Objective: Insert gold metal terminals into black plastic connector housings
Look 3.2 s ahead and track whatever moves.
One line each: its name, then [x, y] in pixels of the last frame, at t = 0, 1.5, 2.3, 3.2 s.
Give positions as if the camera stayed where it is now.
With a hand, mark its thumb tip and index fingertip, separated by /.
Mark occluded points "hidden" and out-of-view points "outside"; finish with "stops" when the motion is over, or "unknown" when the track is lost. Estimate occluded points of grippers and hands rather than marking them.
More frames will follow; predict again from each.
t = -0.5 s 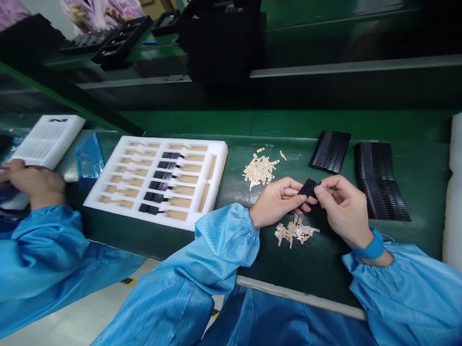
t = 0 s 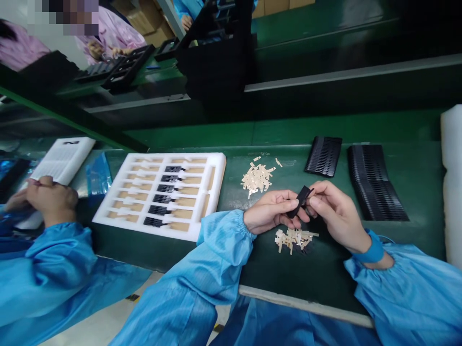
right hand: [309, 199]/[309, 200] [315, 190]/[317, 193] [317, 184]/[308, 180] [315, 189]/[298, 197]

